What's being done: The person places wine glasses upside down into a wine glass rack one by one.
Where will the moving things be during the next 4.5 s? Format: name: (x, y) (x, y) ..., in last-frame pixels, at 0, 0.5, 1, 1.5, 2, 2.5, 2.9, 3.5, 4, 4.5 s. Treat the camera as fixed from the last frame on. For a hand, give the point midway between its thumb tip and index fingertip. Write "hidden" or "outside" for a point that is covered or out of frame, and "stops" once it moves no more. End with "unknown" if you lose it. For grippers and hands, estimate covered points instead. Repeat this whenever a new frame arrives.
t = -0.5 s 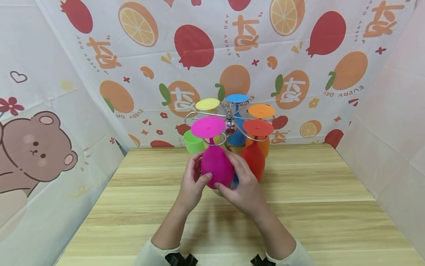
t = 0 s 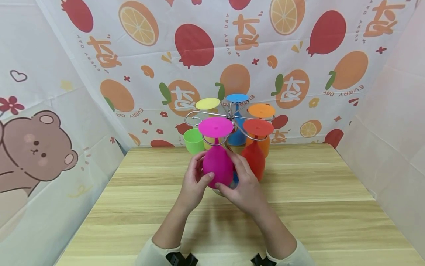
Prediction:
right hand: (209, 169) (209, 170) (209, 168) (208, 168) (209, 168) (210, 167) (210, 168) (230, 160) (245, 149) (240, 150)

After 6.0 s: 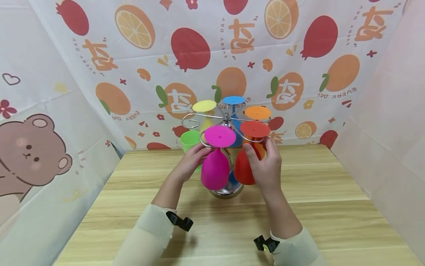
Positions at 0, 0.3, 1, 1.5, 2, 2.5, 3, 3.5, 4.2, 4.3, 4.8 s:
pink plastic wine glass: (216, 162) (216, 162) (219, 163) (235, 168) (246, 167) (258, 168) stops
green plastic wine glass: (190, 142) (190, 142) (190, 142) (190, 142) (190, 142) (190, 142) (190, 142) (190, 142) (199, 145) stops
chrome wine glass rack: (228, 149) (228, 150) (229, 150) (233, 149) (237, 147) (242, 146) stops
left hand: (201, 145) (205, 143) (209, 141) (217, 144) (223, 145) (228, 146) (209, 158) (179, 142) (190, 136) stops
right hand: (240, 138) (240, 137) (246, 135) (260, 134) (268, 131) (275, 126) (274, 129) (263, 141) stops

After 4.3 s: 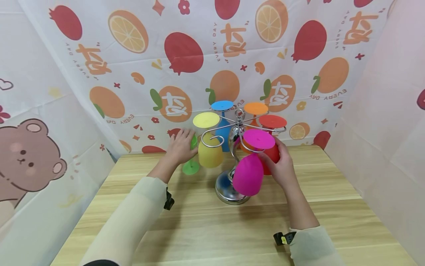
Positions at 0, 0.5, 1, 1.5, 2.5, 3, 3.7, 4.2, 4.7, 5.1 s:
green plastic wine glass: (192, 147) (191, 148) (190, 150) (185, 161) (172, 175) (174, 177) (173, 173) (173, 170) (186, 173) (192, 174)
left hand: (185, 139) (185, 138) (184, 139) (176, 143) (158, 152) (157, 158) (164, 156) (175, 162) (187, 166) (190, 168)
right hand: (256, 144) (256, 144) (255, 144) (257, 144) (263, 145) (272, 147) (292, 170) (245, 177) (193, 177) (192, 179)

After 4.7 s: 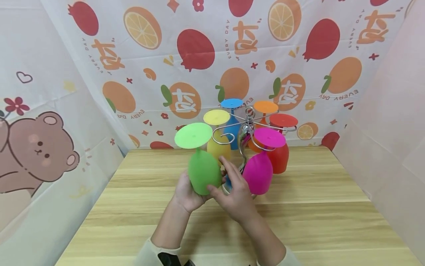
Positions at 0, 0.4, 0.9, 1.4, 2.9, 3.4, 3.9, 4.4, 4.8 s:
green plastic wine glass: (203, 166) (208, 167) (210, 166) (215, 165) (225, 161) (226, 160) (225, 157) (222, 156) (220, 156)
right hand: (203, 172) (202, 173) (204, 173) (208, 170) (215, 165) (218, 163) (219, 163) (216, 163) (214, 165)

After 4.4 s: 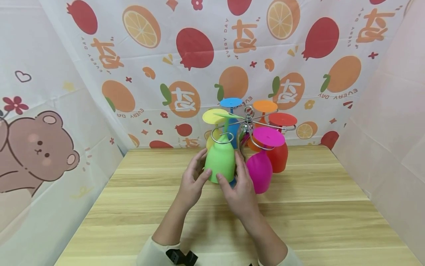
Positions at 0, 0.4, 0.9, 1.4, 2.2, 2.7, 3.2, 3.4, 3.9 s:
left hand: (198, 160) (197, 160) (197, 160) (201, 162) (203, 162) stops

